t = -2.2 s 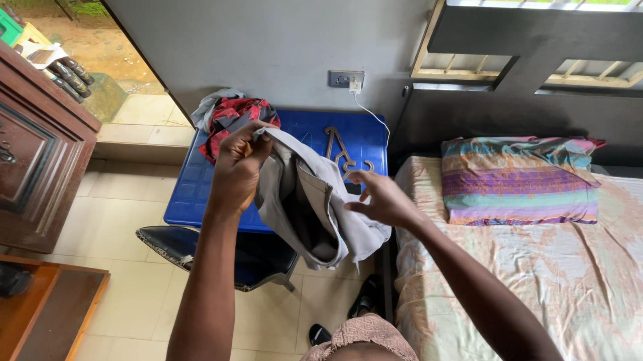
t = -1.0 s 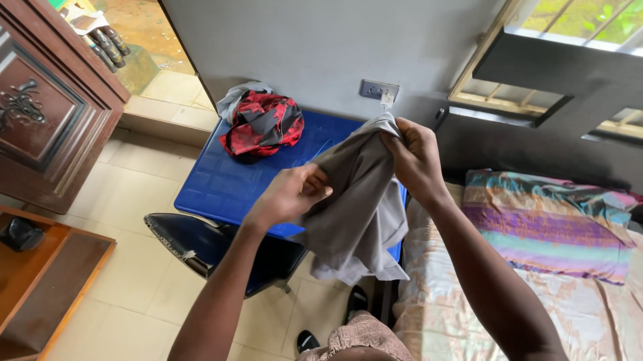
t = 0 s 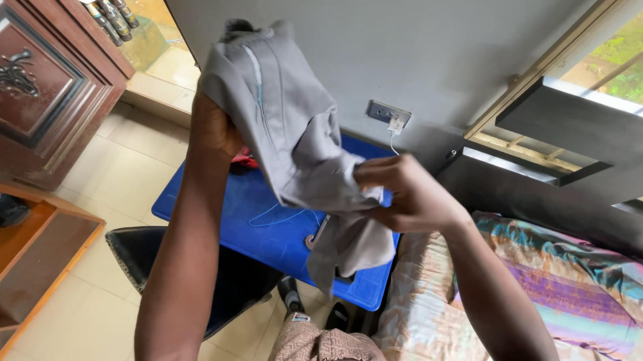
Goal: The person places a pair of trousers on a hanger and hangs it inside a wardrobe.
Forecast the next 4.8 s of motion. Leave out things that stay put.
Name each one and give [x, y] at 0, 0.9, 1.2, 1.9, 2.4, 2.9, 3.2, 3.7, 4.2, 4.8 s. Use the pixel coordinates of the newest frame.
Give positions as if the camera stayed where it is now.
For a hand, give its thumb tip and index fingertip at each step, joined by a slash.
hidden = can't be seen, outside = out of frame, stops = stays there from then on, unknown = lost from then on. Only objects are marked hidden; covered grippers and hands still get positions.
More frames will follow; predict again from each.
grey shirt: [296, 145] [271, 172] [293, 164] [309, 172] [308, 123] [288, 131] [246, 101] [198, 64] [239, 135] [248, 138]
blue wire hanger: [286, 216] [286, 216] [286, 216] [286, 216] [286, 216] [286, 216] [286, 216] [286, 216] [286, 216] [292, 199]
left hand: [224, 67]/[239, 55] [201, 142]/[232, 103] [242, 140]/[232, 121] [247, 103]/[251, 86] [224, 104]/[198, 44] [204, 103]/[181, 64] [165, 76]/[146, 46] [138, 60]/[129, 37] [214, 137]/[213, 132] [238, 140]/[228, 129]
right hand: [366, 206]/[369, 192] [294, 143]/[291, 133] [317, 113]/[316, 109] [377, 130]/[371, 116] [434, 108]/[436, 97] [413, 97]/[413, 84] [373, 59]/[370, 50] [286, 37]/[286, 35] [305, 135]/[308, 131] [315, 217]/[321, 210]

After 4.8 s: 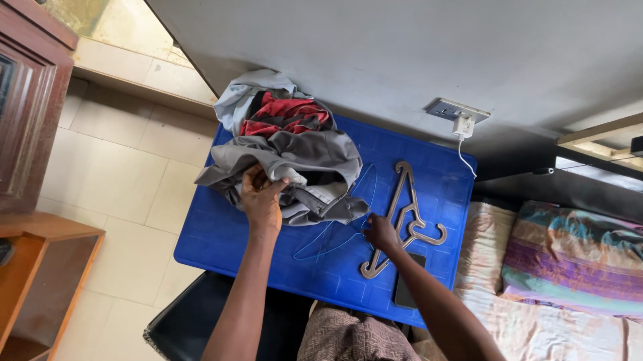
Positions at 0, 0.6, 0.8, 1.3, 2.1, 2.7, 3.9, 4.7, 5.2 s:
grey shirt: [296, 172] [308, 173] [315, 179] [346, 207] [325, 204] [331, 210] [342, 221] [348, 237] [371, 292]
blue wire hanger: [347, 226] [343, 220] [355, 214] [379, 198] [386, 197] [379, 216] [393, 208] [446, 190] [423, 256]
grey-brown plastic hanger: [404, 219] [404, 219] [404, 219] [404, 219] [404, 219] [404, 219] [391, 183] [385, 165] [385, 165]
left hand: [284, 178]/[266, 162] [312, 181]/[301, 172] [322, 192]/[310, 186] [336, 230]/[325, 225] [317, 224]/[306, 220] [314, 228]/[303, 224] [336, 240]/[329, 236] [340, 233]/[337, 233] [419, 268]/[417, 258]
right hand: [364, 228]/[369, 219] [358, 223]/[360, 219] [357, 222]/[361, 217] [357, 218]/[362, 211] [354, 215]/[355, 216] [366, 221]/[371, 219] [384, 202]/[378, 211] [416, 205]/[414, 205] [399, 268]/[421, 246]

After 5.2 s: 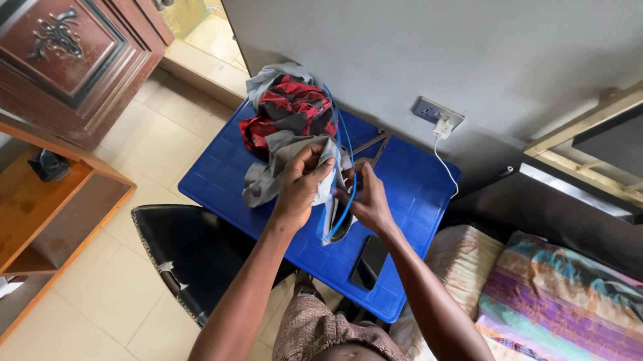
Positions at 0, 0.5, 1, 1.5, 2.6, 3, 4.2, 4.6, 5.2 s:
grey shirt: [291, 170] [322, 191] [323, 198] [314, 194] [319, 200] [292, 178] [303, 183] [311, 192] [311, 198]
blue wire hanger: [344, 165] [383, 160] [327, 186] [333, 187] [364, 221] [359, 230] [308, 192] [273, 185] [296, 172]
left hand: [332, 160]/[334, 156] [319, 171]/[320, 166] [310, 171]/[307, 169] [294, 167]/[293, 168] [310, 176]/[313, 165] [334, 200]/[343, 185] [282, 160]/[280, 156] [247, 156]/[250, 148] [265, 153]/[265, 147]
right hand: [332, 189]/[355, 177] [377, 186]/[396, 184] [380, 211]/[365, 190] [359, 211]/[363, 207] [347, 200]/[365, 214] [343, 193]/[338, 208] [333, 234]/[333, 226] [349, 246]/[342, 238] [361, 228]/[363, 216]

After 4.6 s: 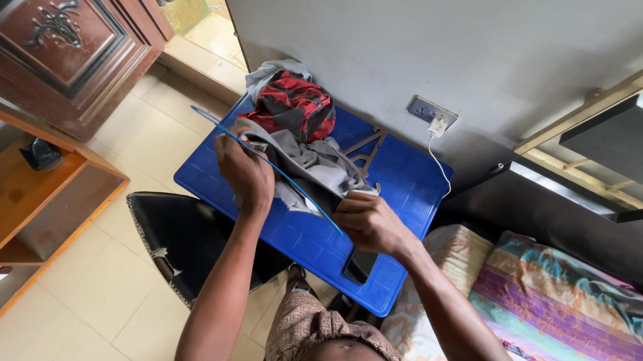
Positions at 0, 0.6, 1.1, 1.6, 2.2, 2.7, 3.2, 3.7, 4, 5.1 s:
grey shirt: [306, 172] [306, 179] [310, 178] [316, 185] [322, 198] [344, 213] [360, 212] [325, 234] [286, 290] [361, 236]
blue wire hanger: [269, 165] [290, 153] [314, 157] [330, 172] [346, 182] [349, 171] [383, 166] [362, 171] [357, 189] [386, 180]
left hand: [245, 136]/[247, 128] [262, 134]/[262, 128] [280, 139]/[291, 134] [310, 161]/[318, 160] [339, 182]/[341, 186] [349, 177]/[351, 178] [347, 172]/[356, 145] [278, 176]/[235, 142] [216, 205]/[211, 196] [320, 183]/[318, 179]
right hand: [341, 226]/[335, 217] [353, 209]/[356, 198] [394, 217]/[371, 170] [389, 205]/[388, 193] [373, 218]/[372, 203] [382, 201]/[380, 176] [418, 211]/[407, 187] [404, 253]/[384, 225] [379, 350]/[346, 323] [405, 198]/[398, 187]

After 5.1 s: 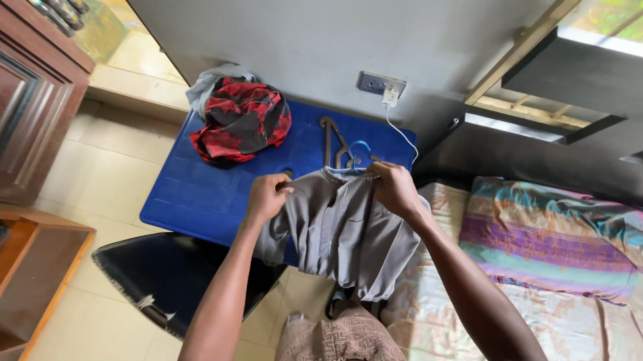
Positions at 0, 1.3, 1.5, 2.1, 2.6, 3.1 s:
grey shirt: [347, 229] [338, 195] [338, 204] [338, 194] stops
blue wire hanger: [357, 165] [346, 142] stops
left hand: [292, 187]/[289, 183] [327, 157]/[334, 149] [328, 163]/[333, 150] [335, 158]/[336, 156] [337, 151]/[336, 152] [337, 153]/[338, 152]
right hand: [378, 180]/[369, 171] [333, 162]/[340, 158] [335, 171]/[344, 166] [342, 156]/[346, 153] [342, 153]/[345, 150] [339, 149]/[341, 148]

